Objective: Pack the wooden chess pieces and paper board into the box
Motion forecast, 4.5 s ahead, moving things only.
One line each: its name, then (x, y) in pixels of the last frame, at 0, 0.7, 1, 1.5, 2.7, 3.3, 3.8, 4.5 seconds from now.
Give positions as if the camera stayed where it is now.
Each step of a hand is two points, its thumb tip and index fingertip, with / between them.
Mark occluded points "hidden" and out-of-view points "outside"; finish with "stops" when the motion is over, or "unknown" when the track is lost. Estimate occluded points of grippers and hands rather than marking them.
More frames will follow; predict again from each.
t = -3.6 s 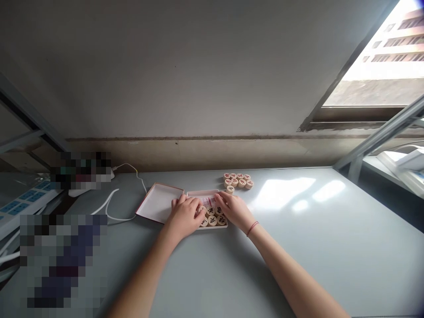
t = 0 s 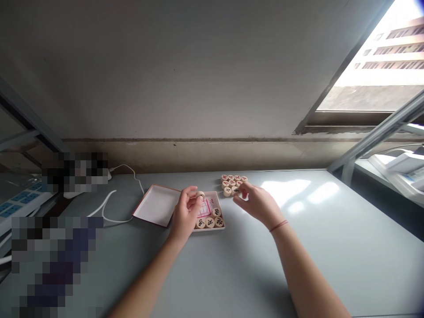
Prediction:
wooden chess piece, black character: (201, 194) (220, 197) (242, 193) stops
wooden chess piece, black character: hidden hidden hidden hidden hidden (239, 190) (249, 196) hidden
wooden chess piece, black character: hidden hidden hidden hidden hidden (205, 198) (203, 199) (252, 191)
left hand: (202, 197)/(199, 192) (210, 209)/(212, 196) (210, 209)/(213, 198) (207, 209)/(212, 201) (215, 210)/(214, 212) (206, 200)/(205, 198) (205, 203)/(205, 195) (213, 210)/(216, 198)
right hand: (235, 197)/(239, 199) (217, 202)/(217, 200) (243, 196)/(243, 191) (243, 195)/(244, 191) (221, 199)/(220, 207) (237, 195)/(235, 186) (249, 195)/(251, 195) (250, 194)/(250, 190)

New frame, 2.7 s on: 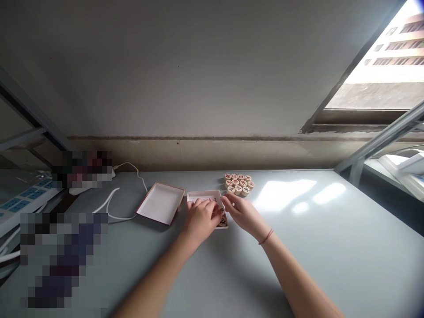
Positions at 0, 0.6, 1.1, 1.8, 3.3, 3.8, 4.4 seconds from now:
wooden chess piece, black character: hidden (242, 189) (252, 195) hidden hidden hidden hidden
wooden chess piece, black character: hidden (208, 196) (205, 197) (256, 190) stops
wooden chess piece, black character: hidden hidden hidden hidden hidden (196, 210) (196, 194)
left hand: (218, 209)/(217, 211) (208, 199)/(207, 197) (208, 202)/(207, 193) (215, 209)/(219, 197) (194, 214)/(196, 224) (199, 211)/(198, 213) (200, 197)/(199, 190)
right hand: (224, 198)/(223, 206) (240, 194)/(238, 185) (252, 195)/(254, 194) (253, 193)/(253, 189) (220, 198)/(223, 211) (221, 199)/(217, 197) (232, 204)/(235, 205)

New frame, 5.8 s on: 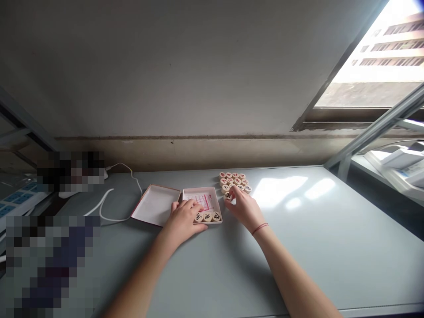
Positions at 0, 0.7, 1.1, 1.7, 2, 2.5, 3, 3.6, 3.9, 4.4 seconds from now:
wooden chess piece, black character: hidden hidden (212, 209) (241, 194) (238, 199) (237, 199) hidden hidden hidden hidden
wooden chess piece, black character: (199, 216) (198, 213) (202, 201) (193, 195) (199, 197) (214, 204) (237, 198) stops
wooden chess piece, black character: hidden hidden hidden hidden hidden hidden hidden hidden (214, 210) (250, 198)
wooden chess piece, black character: (207, 216) (207, 216) (207, 216) (207, 216) (207, 216) (207, 216) (207, 216) (207, 216) (206, 208) (204, 199)
left hand: (206, 224)/(204, 214) (201, 215)/(195, 217) (204, 204)/(202, 202) (198, 198)/(197, 190) (203, 200)/(202, 192) (213, 210)/(216, 198) (213, 221)/(212, 208) (210, 218)/(210, 211) (209, 210)/(210, 207) (208, 203)/(206, 196)
right hand: (229, 199)/(230, 197) (210, 202)/(216, 214) (210, 208)/(209, 201) (237, 198)/(238, 198) (240, 202)/(241, 201) (214, 207)/(214, 209) (241, 203)/(241, 200) (229, 200)/(231, 198) (218, 213)/(217, 205) (248, 199)/(248, 197)

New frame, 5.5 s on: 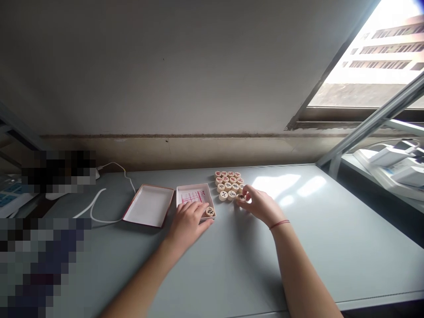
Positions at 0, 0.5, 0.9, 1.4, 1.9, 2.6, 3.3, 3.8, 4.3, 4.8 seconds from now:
folded paper board with red lines: (193, 197) (193, 197) (193, 197) (193, 197) (193, 197) (193, 197) (193, 197) (193, 198) (191, 200) (237, 221)
wooden chess piece, black character: hidden hidden hidden (230, 195) (246, 200) hidden hidden hidden hidden hidden
wooden chess piece, black character: (210, 211) (210, 211) (210, 213) (207, 202) (208, 203) (248, 194) stops
left hand: (211, 220)/(211, 208) (211, 216)/(212, 208) (208, 216)/(214, 213) (209, 206)/(207, 200) (209, 209)/(209, 198) (211, 219)/(211, 210) (207, 217)/(207, 220) (195, 218)/(195, 209) (169, 226)/(177, 213) (183, 217)/(179, 222)
right hand: (241, 201)/(244, 199) (235, 197)/(234, 197) (222, 207)/(211, 205) (229, 200)/(226, 196) (248, 197)/(250, 198) (248, 198)/(247, 195) (247, 198)/(251, 197) (206, 197)/(202, 196) (196, 195)/(194, 197) (244, 213)/(237, 210)

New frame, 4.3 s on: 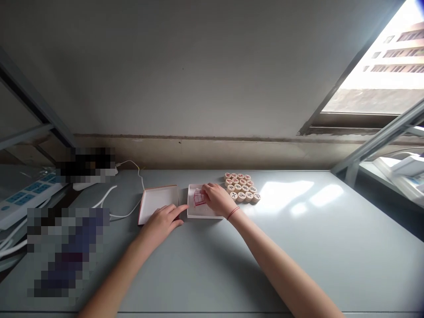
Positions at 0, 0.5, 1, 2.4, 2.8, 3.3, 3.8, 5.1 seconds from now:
white box base with pink rim: (205, 201) (204, 199) (207, 192) (208, 192) (208, 192) (208, 192) (207, 192) (208, 204)
red-edged box lid: (159, 205) (167, 202) (171, 195) stops
folded paper board with red lines: (201, 197) (247, 220) (245, 215) (254, 216) (254, 216) (254, 216) (251, 220) (205, 203)
left hand: (180, 220)/(188, 209) (194, 213)/(190, 218) (199, 210)/(199, 198) unknown
right hand: (206, 193)/(203, 195) (253, 213)/(246, 210) (239, 214)/(237, 215) (212, 222)/(214, 228) (211, 223)/(213, 228) (218, 221)/(220, 228) (257, 234)/(250, 225) (205, 217)/(209, 215)

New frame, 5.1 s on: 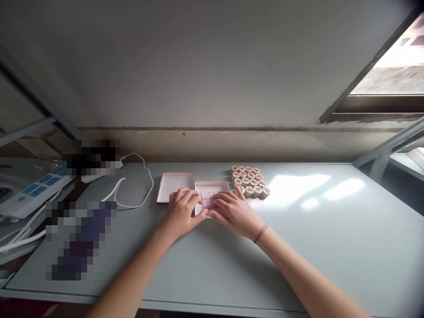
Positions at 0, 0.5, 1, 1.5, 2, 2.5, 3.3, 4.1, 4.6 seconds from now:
white box base with pink rim: (213, 199) (213, 200) (214, 201) (213, 200) (217, 205) (219, 205) (218, 209) stops
folded paper board with red lines: (211, 198) (211, 201) (213, 207) stops
wooden chess piece, red character: (235, 168) (235, 168) (231, 167) (198, 188) (203, 189) hidden hidden hidden hidden
wooden chess piece, red character: hidden hidden hidden hidden (235, 174) (236, 170) hidden (218, 189) (209, 194)
left hand: (204, 209)/(202, 207) (198, 201)/(198, 194) (197, 199)/(200, 194) (195, 202)/(197, 200) (196, 209)/(199, 204) (206, 193)/(210, 187) (214, 193)/(215, 178) (212, 199)/(212, 199) (206, 197)/(209, 193)
right hand: (211, 212)/(214, 209) (213, 204)/(215, 200) (232, 169)/(230, 170) (203, 192)/(198, 188) (206, 193)/(202, 189) (235, 168)/(233, 165) (218, 176)/(218, 169) (220, 193)/(214, 188) (212, 198)/(211, 198)

